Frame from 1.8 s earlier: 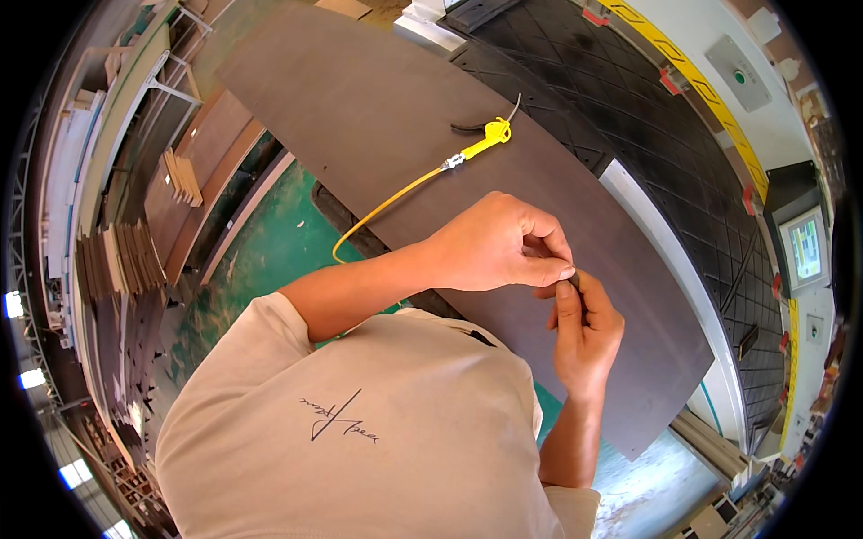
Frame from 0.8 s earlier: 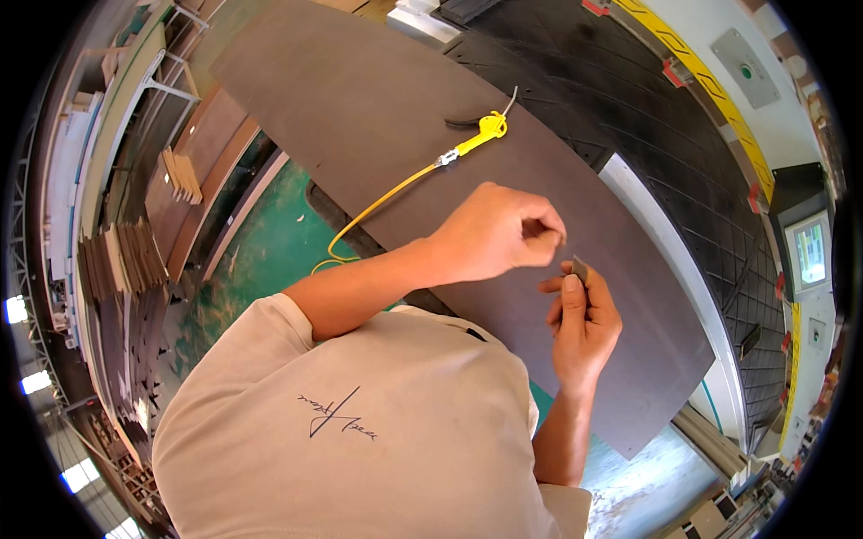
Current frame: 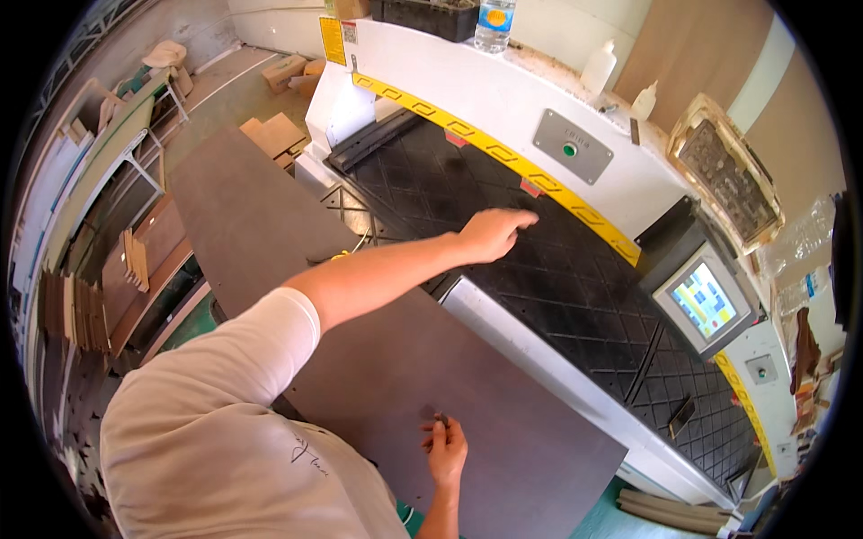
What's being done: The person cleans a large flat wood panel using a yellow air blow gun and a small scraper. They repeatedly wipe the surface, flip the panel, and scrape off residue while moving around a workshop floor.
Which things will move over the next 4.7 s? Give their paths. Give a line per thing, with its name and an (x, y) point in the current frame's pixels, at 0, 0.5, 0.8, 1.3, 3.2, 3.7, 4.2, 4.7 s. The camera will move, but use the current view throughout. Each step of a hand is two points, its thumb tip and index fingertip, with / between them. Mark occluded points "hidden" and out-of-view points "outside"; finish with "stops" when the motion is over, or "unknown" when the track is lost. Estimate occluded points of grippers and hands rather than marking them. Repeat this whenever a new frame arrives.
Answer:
small metal scraper blade: (441, 419) (473, 440) (496, 444) (412, 415) (506, 428) (547, 383) (551, 378) (558, 388)
black-handled pliers: hidden hidden (509, 296) (397, 406) hidden hidden hidden hidden
left hand: (532, 236)/(528, 232) (616, 111)/(599, 100) (520, 310)/(524, 295) (383, 414)/(405, 402) unknown
right hand: (443, 422)/(438, 417) (471, 439)/(468, 434) (493, 437)/(493, 429) (407, 414)/(421, 415) (504, 423)/(495, 428) (549, 382)/(548, 380) (549, 379)/(547, 380) (560, 388)/(558, 391)

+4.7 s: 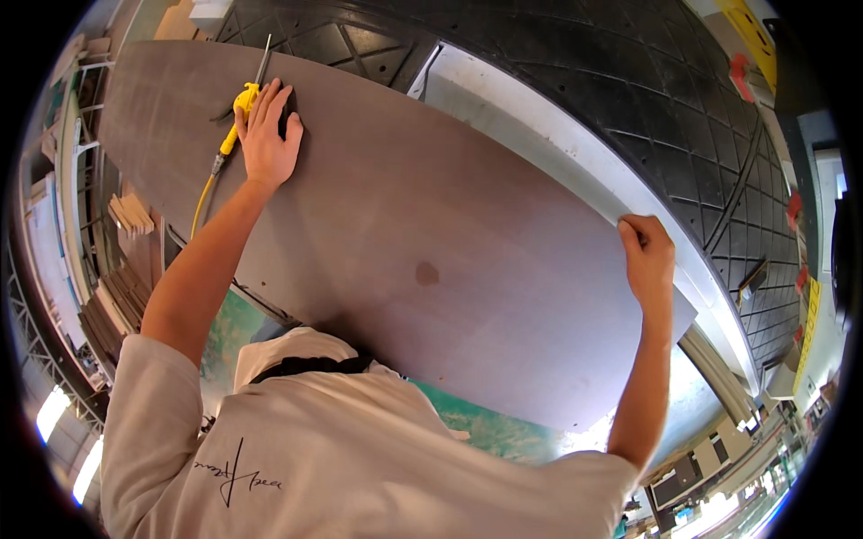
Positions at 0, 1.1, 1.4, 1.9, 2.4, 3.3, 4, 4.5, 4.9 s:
yellow air blow gun: (244, 104) (244, 104) (244, 104) (244, 104) (244, 104) (210, 119) (141, 152) (107, 161) (109, 162)
small metal scraper blade: (624, 224) (699, 307) (676, 276) (692, 305) (570, 169) (400, 74) (340, 56) (371, 71) (307, 43)
left hand: (293, 114)/(290, 86) (284, 108)/(282, 81) (286, 108)/(283, 81) (290, 109)/(287, 81) (290, 110)/(286, 84) (218, 141)/(208, 140) (148, 167)/(162, 159) (120, 164)/(124, 154) (118, 156)/(125, 158)
right hand: (627, 226)/(623, 227) (697, 309)/(699, 310) (672, 283)/(675, 283) (687, 305)/(687, 307) (572, 177)/(572, 179) (406, 79)/(415, 80) (337, 53)/(345, 54) (366, 61)/(382, 65) (303, 40)/(314, 39)

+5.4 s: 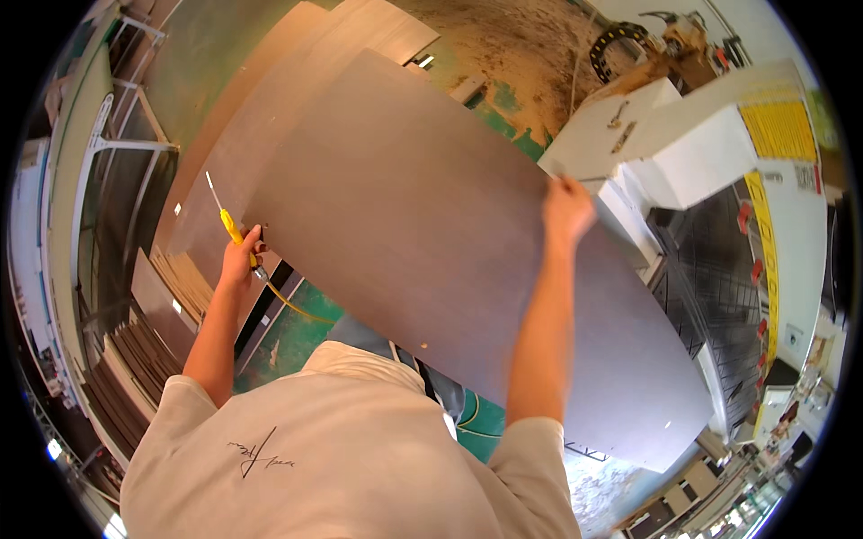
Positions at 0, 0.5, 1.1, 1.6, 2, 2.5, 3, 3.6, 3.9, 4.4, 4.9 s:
yellow air blow gun: (231, 226) (247, 231) (260, 231) (259, 231) (271, 268) (300, 340) (342, 388) (432, 437) (474, 470) (521, 488) (556, 483)
small metal scraper blade: (558, 174) (544, 160) (416, 47) (314, 129) (300, 138) (276, 236) (515, 397) (497, 389) (572, 429) (622, 455) (646, 470)
left hand: (260, 224)/(261, 231) (268, 229)/(272, 243) (278, 231)/(282, 245) (277, 228)/(280, 244) (283, 272)/(288, 274) (313, 342)/(316, 346) (351, 391)/(344, 388) (436, 437)/(423, 429) (482, 466)/(469, 463) (528, 486)/(518, 486) (559, 486)/(552, 485)
right hand: (563, 182)/(566, 181) (541, 160)/(544, 167) (408, 49)/(419, 47) (313, 134)/(316, 134) (299, 149)/(303, 145) (284, 230)/(280, 230) (528, 394)/(518, 395) (505, 386)/(504, 385) (578, 427)/(577, 428) (632, 449)/(628, 453) (654, 467)/(650, 469)

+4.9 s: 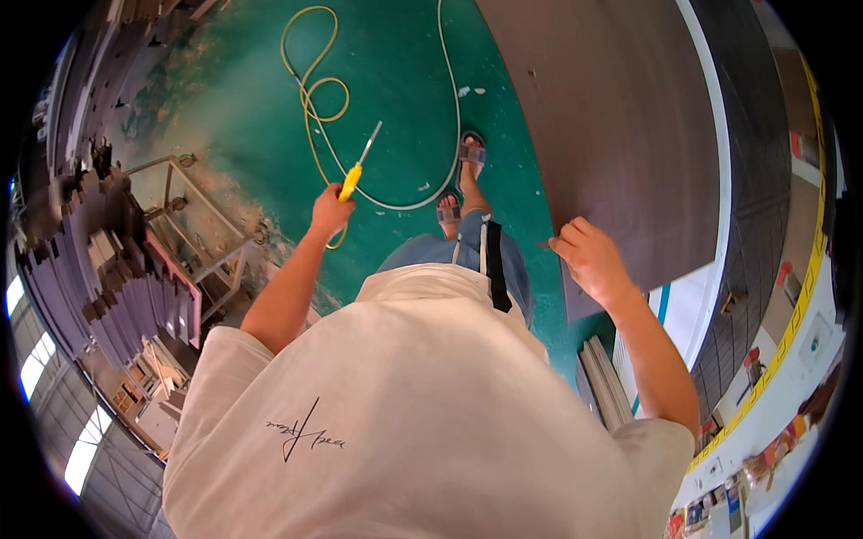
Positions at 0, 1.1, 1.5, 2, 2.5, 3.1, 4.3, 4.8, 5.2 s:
yellow air blow gun: (351, 182) (377, 252) (391, 242) (399, 250) (405, 257) (450, 258) outside outside outside
small metal scraper blade: (546, 244) (710, 229) (553, 314) (567, 248) (602, 294) (588, 305) (601, 51) (604, 42) (633, 1)
left hand: (353, 197)/(345, 188) (391, 269)/(381, 240) (395, 261)/(387, 236) (400, 270)/(392, 248) (398, 276)/(386, 243) (449, 278)/(418, 262) outside outside outside
right hand: (568, 253)/(558, 246) (712, 237)/(713, 233) (565, 314)/(565, 313) (583, 258)/(581, 252) (604, 306)/(601, 300) (586, 311)/(587, 306) (599, 46)/(601, 46) (618, 40)/(618, 44) outside

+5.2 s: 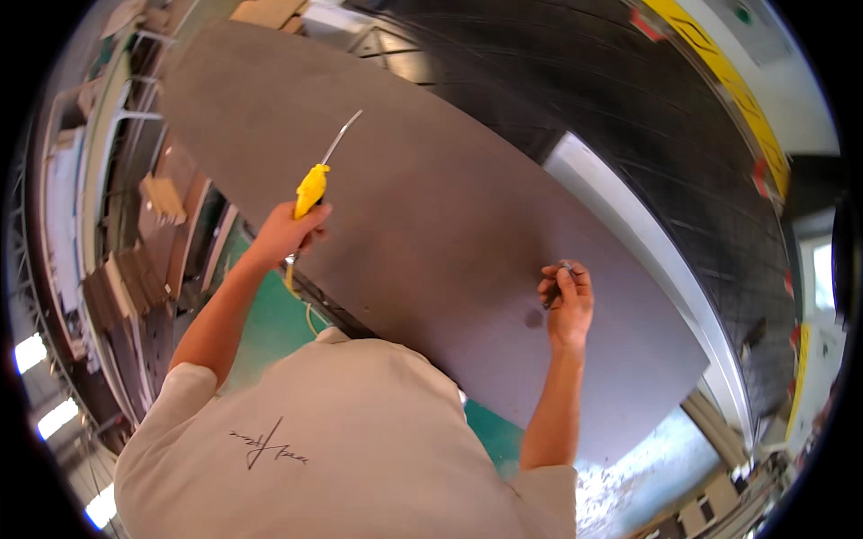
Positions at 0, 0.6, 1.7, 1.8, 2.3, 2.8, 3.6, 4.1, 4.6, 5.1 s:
yellow air blow gun: (311, 189) (291, 163) (279, 181) (281, 180) (287, 175) (288, 174) (273, 179) (277, 176) (281, 167) (279, 159)
small metal scraper blade: (561, 274) (446, 161) (445, 100) (442, 99) (437, 94) (459, 103) (442, 98) (447, 99) (449, 137) (769, 32)
left hand: (326, 211)/(316, 218) (284, 189)/(281, 170) (272, 194)/(273, 178) (272, 194)/(275, 177) (275, 193)/(279, 175) (276, 193)/(281, 176) (269, 193)/(270, 179) (270, 189)/(273, 175) (271, 188)/(275, 171) (273, 184)/(272, 168)
right hand: (561, 270)/(559, 262) (443, 137)/(442, 144) (444, 97)/(448, 101) (441, 96)/(445, 99) (439, 92)/(444, 95) (457, 94)/(461, 99) (440, 97)/(445, 99) (445, 98)/(451, 100) (442, 141)/(443, 136) unknown

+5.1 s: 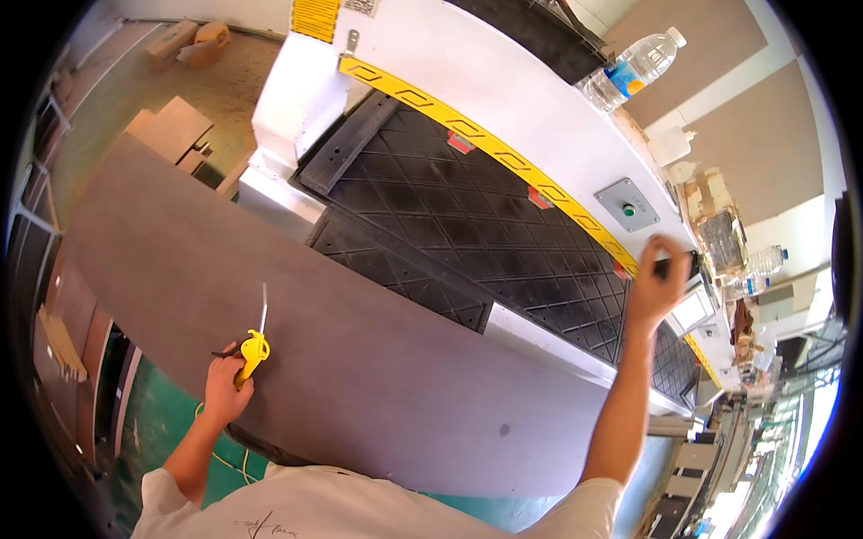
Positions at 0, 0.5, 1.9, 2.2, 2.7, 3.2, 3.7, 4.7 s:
yellow air blow gun: (252, 353) (352, 373) (429, 486) (381, 487) (376, 485) (396, 483) (422, 512) (463, 487)
left hand: (251, 380)/(247, 363) (369, 401)/(354, 398) (386, 295)/(389, 279) (398, 281)/(396, 280) (398, 281)/(395, 279) (410, 262)/(397, 273) (331, 359)/(333, 333) (188, 326)/(192, 311)
right hand: (646, 241)/(653, 235) (489, 312)/(505, 279) (402, 500)/(401, 482) (366, 505)/(360, 486) (372, 507)/(357, 483) (406, 501)/(381, 482) (406, 504)/(396, 495) (453, 482)/(445, 482)

